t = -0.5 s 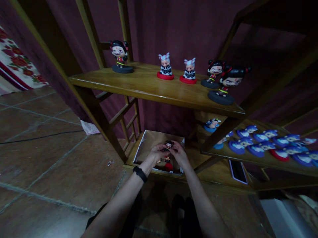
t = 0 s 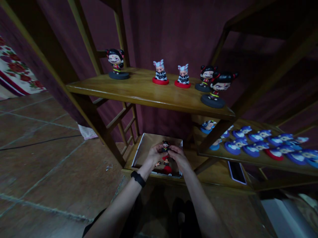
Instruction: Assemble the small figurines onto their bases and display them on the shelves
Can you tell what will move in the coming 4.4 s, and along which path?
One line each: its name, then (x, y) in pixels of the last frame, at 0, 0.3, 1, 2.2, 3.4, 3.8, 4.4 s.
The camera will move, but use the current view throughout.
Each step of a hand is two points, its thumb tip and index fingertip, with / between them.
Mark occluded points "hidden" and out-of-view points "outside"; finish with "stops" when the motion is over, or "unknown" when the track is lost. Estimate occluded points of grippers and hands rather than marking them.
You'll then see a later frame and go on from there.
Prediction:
black-haired figurine with hair buns: (165, 146) (164, 148) (160, 150) (169, 224) (170, 199) stops
dark gray round base: (161, 150) (161, 151) (165, 155) (165, 234) (166, 205) (168, 207) (168, 210)
left hand: (169, 154)/(167, 147) (168, 155)/(166, 146) (164, 160)/(159, 151) (172, 235)/(171, 223) (168, 210)/(171, 202) (172, 214)/(169, 203) (171, 209)/(165, 205)
right hand: (169, 151)/(169, 147) (169, 151)/(169, 147) (169, 159)/(167, 151) outside/(173, 224) (170, 215)/(174, 203) (172, 215)/(174, 209) (171, 214)/(174, 209)

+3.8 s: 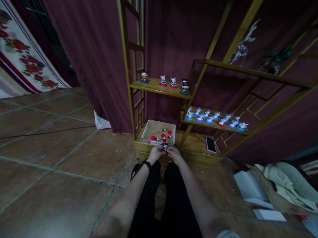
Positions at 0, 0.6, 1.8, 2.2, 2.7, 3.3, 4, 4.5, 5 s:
left hand: (167, 153)/(165, 149) (166, 150)/(163, 150) (167, 151)/(164, 151) (167, 152)/(164, 151) (167, 152)/(164, 151) (167, 151)/(164, 150) (166, 146)/(166, 148) stops
right hand: (167, 150)/(168, 150) (166, 150)/(168, 152) (166, 151)/(168, 151) (166, 152)/(168, 151) (165, 152)/(168, 151) (170, 146)/(167, 146) stops

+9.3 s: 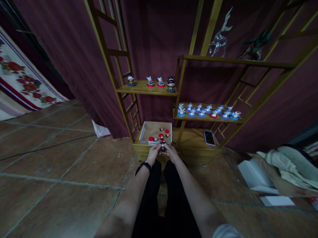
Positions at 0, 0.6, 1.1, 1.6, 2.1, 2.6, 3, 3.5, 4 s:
left hand: (162, 145)/(163, 146) (162, 145)/(163, 146) (162, 145)/(162, 146) (162, 146)/(162, 146) (162, 146)/(163, 147) (163, 147)/(163, 147) (164, 149)/(164, 147) (165, 153)/(165, 147) (165, 152)/(164, 147)

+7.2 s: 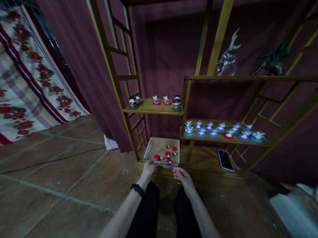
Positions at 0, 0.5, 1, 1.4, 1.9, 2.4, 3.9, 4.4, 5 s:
red round base: (169, 161) (169, 161) (169, 161) (169, 161) (169, 161) (169, 161) (169, 156) (166, 150) (160, 148)
left hand: (159, 164)/(157, 160) (155, 151)/(154, 147) (157, 147)/(159, 145) (158, 158)/(158, 155) (161, 157)/(163, 157) (160, 156)/(162, 155) (156, 151)/(158, 151) (167, 153)/(169, 150) (163, 151)/(162, 147)
right hand: (178, 171)/(175, 170) (174, 162)/(174, 162) unknown

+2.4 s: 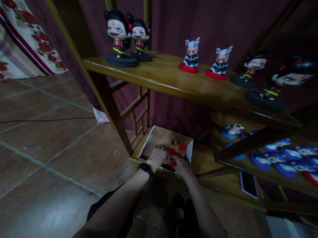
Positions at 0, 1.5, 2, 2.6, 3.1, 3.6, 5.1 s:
red round base: (172, 164) (174, 158) (172, 151) (164, 144) (164, 147) (164, 146) (169, 147)
tiny dark-haired figurine: (181, 157) (181, 157) (181, 157) (181, 157) (181, 157) (174, 155) (175, 146)
left hand: (162, 156)/(165, 153) (158, 148)/(161, 149) (173, 156)/(176, 151) (167, 150)/(167, 144) (163, 154)/(166, 147) (166, 153)/(168, 144) (172, 155)/(172, 151)
right hand: (174, 166)/(173, 161) (175, 157)/(173, 155) (176, 150)/(176, 149) (180, 149)/(178, 148) (175, 159)/(171, 154) (176, 157)/(174, 153) (174, 148)/(175, 146)

